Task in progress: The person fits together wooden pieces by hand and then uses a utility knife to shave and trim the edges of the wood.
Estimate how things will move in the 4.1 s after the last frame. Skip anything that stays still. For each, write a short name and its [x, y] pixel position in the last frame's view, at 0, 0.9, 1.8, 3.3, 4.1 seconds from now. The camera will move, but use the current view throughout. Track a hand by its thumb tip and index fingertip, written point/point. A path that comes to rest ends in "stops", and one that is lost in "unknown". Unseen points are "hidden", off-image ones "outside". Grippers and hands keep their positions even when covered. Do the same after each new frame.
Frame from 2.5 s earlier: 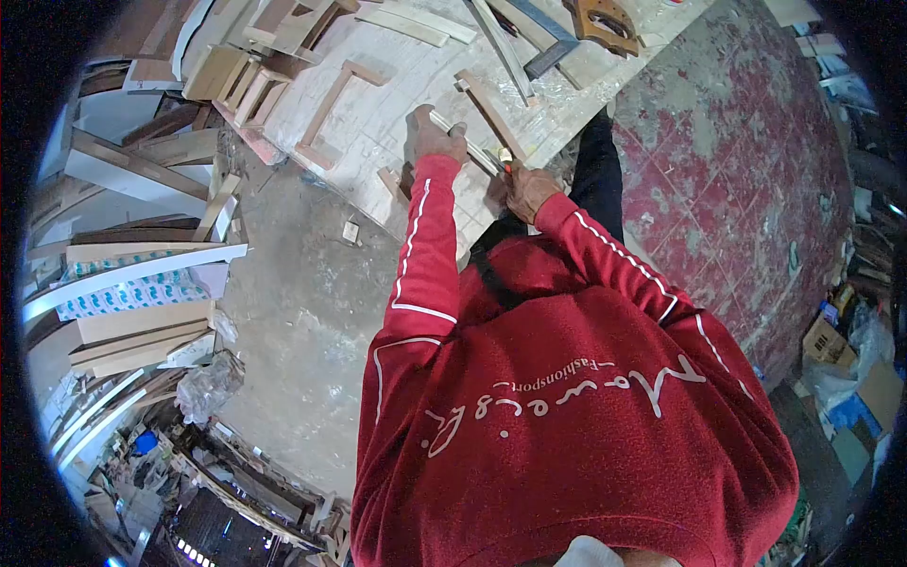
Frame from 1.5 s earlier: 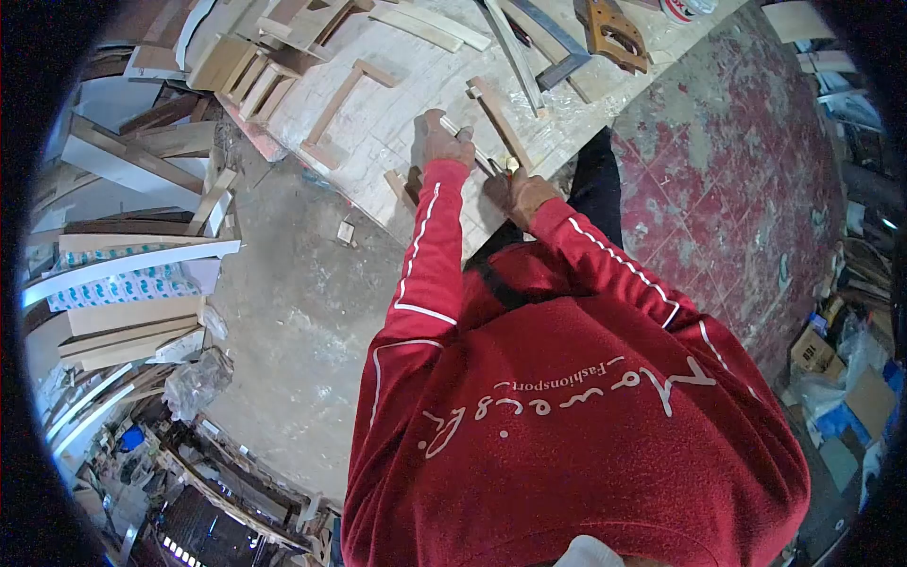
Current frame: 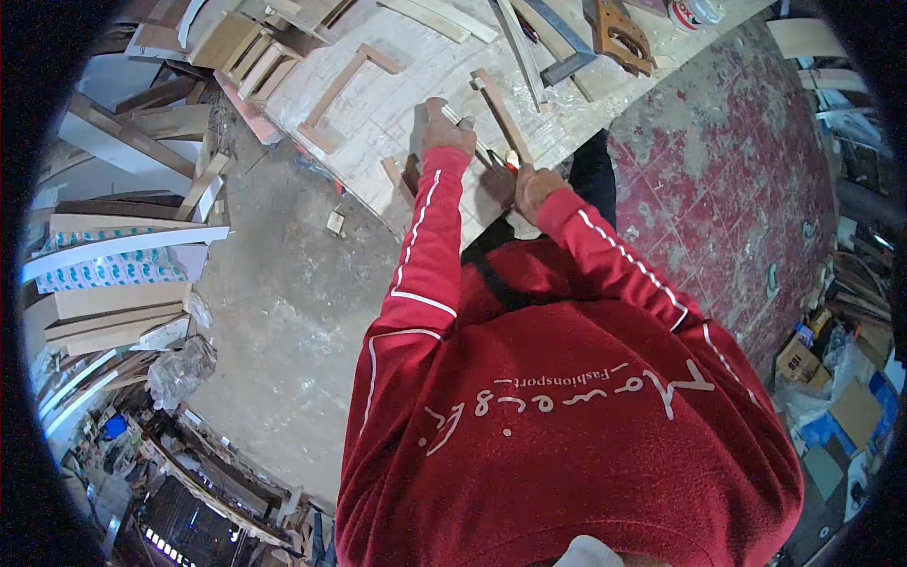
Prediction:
orange utility knife: [510, 167] [511, 170] [537, 179] [509, 165] [516, 176]
right hand: [519, 184]/[527, 178] [520, 188]/[528, 185] [539, 195]/[552, 193] [514, 199]/[527, 178] [521, 189]/[532, 188]

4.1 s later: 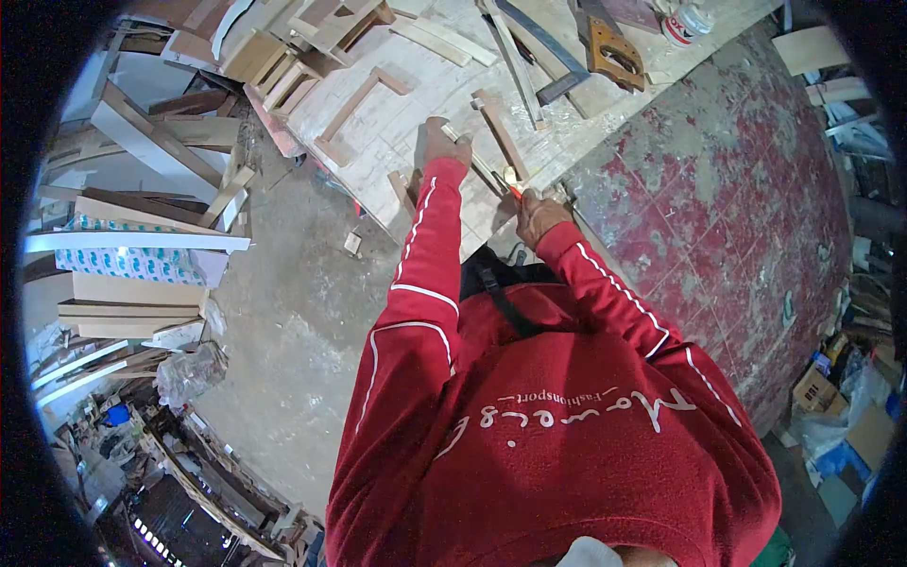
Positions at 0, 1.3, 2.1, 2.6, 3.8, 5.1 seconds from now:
orange utility knife: [513, 191] [515, 192] [477, 161] [479, 173] [490, 167] [491, 174]
pale notched wooden strip: [475, 162] [467, 183] [433, 174] [438, 166] [448, 162] [463, 157]
left hand: [471, 134]/[446, 121] [465, 151]/[449, 136] [436, 174]/[426, 157] [442, 167]/[433, 152] [423, 156]/[419, 146] [463, 161]/[458, 150]
right hand: [518, 203]/[530, 204] [494, 222]/[495, 190] [472, 180]/[473, 171] [480, 190]/[487, 179] [488, 179]/[495, 181] [501, 200]/[510, 192]

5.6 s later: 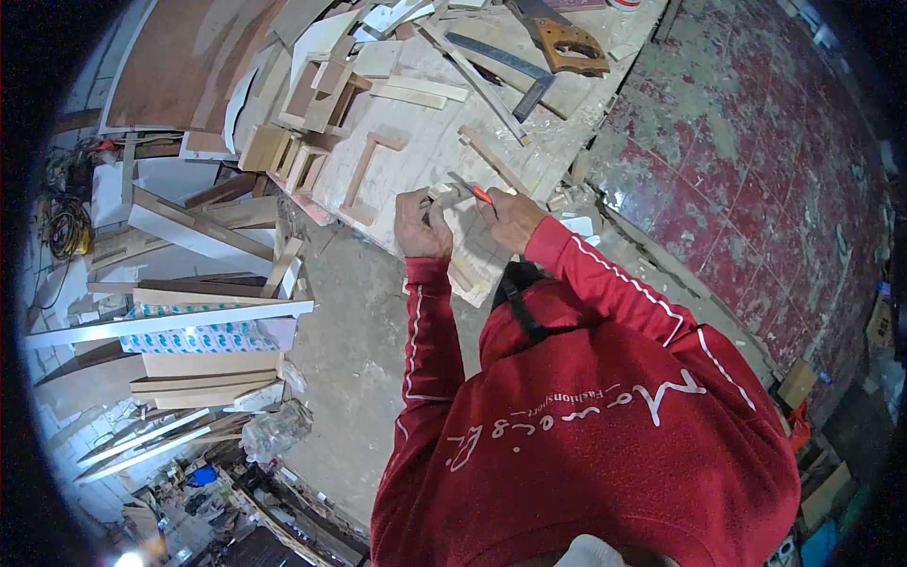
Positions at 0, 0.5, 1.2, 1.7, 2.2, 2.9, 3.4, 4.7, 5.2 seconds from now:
orange utility knife: [479, 193] [472, 201] [477, 201] [469, 196] [483, 190] [475, 187] [493, 187] [501, 210] [506, 212]
pale notched wooden strip: [442, 200] [442, 197] [446, 200] [441, 196] [452, 191] [458, 194] [458, 185] hidden hidden
left hand: [438, 201]/[430, 191] [444, 198]/[438, 193] [446, 204]/[439, 194] [447, 197]/[437, 192] [430, 181]/[432, 178] [446, 185]/[433, 191] [459, 188]/[455, 186] [478, 220]/[470, 213] [477, 216]/[470, 210]
right hand: [481, 206]/[490, 206] [483, 217]/[493, 206] [481, 215]/[497, 211] [483, 213]/[497, 204] [485, 204]/[494, 202] [479, 207]/[491, 196] [491, 196]/[505, 197] [505, 219]/[512, 220] [509, 221]/[526, 222]

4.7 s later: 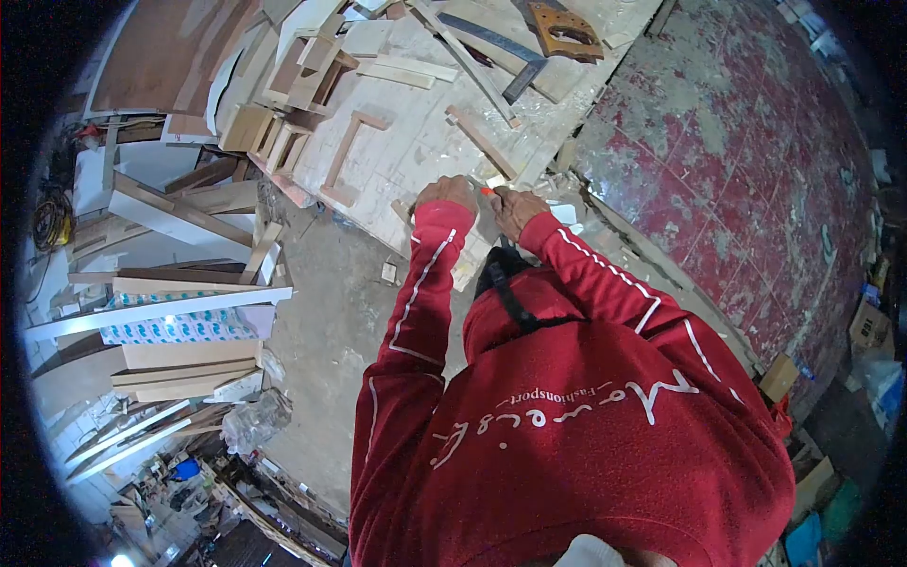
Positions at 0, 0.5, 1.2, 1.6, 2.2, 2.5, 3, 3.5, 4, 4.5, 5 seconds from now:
orange utility knife: [488, 191] [492, 193] [493, 204] [495, 202] [496, 204] [499, 204] [510, 185] [482, 184] [456, 174] stops
pale notched wooden strip: hidden hidden hidden hidden hidden hidden [470, 206] [452, 188] [439, 185] stops
left hand: [463, 201]/[455, 194] [463, 197]/[455, 191] [463, 210]/[458, 205] [470, 205]/[462, 201] [469, 205]/[463, 201] [469, 204]/[464, 199] [469, 199]/[461, 196] [434, 208]/[412, 208] [408, 222]/[388, 198] [404, 212]/[392, 192] [396, 206]/[392, 199]
right hand: [491, 200]/[498, 203] [495, 203]/[512, 204] [497, 209]/[509, 211] [494, 207]/[509, 208] [499, 214]/[507, 210] [498, 211]/[511, 213] [489, 204]/[495, 212] [481, 207]/[484, 187] [467, 195]/[466, 172] [467, 197]/[462, 177] [467, 192]/[460, 176]

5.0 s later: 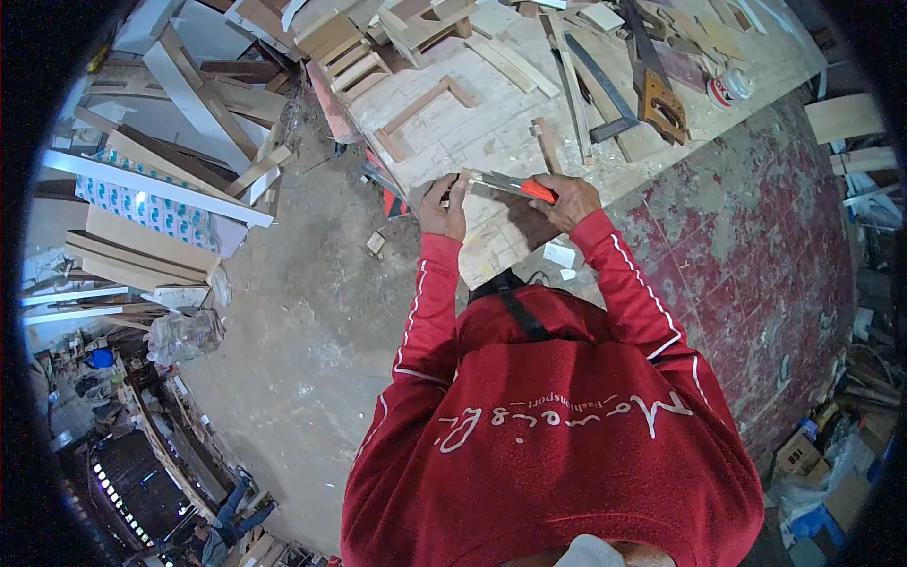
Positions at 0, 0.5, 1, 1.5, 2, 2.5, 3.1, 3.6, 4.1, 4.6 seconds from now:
orange utility knife: [529, 187] [533, 191] [535, 194] [536, 194] [537, 194] [557, 198] [565, 205] [550, 214] [538, 232] [535, 223]
pale notched wooden strip: [505, 186] [508, 190] [510, 194] [514, 199] [515, 199] [531, 195] [541, 200] [525, 198] [516, 216] [527, 210]
tan wooden strip: [458, 201] [460, 219] [461, 234] [468, 242] [468, 246] [427, 207] [450, 184] [464, 176] stops
left hand: [460, 183]/[455, 174] [468, 188]/[468, 181] [471, 188]/[473, 179] [474, 197]/[479, 183] [473, 199]/[484, 185] [477, 178]/[479, 165] [502, 163]/[503, 143] [523, 210]/[520, 201] [504, 228]/[500, 223] [518, 222]/[512, 215]
right hand: [533, 203]/[533, 186] [540, 204]/[538, 186] [545, 208]/[541, 189] [548, 210]/[539, 190] [550, 211]/[542, 192] [537, 209]/[537, 208] [539, 220]/[538, 207] [527, 231]/[527, 222] [538, 244]/[541, 245] [536, 228]/[543, 235]

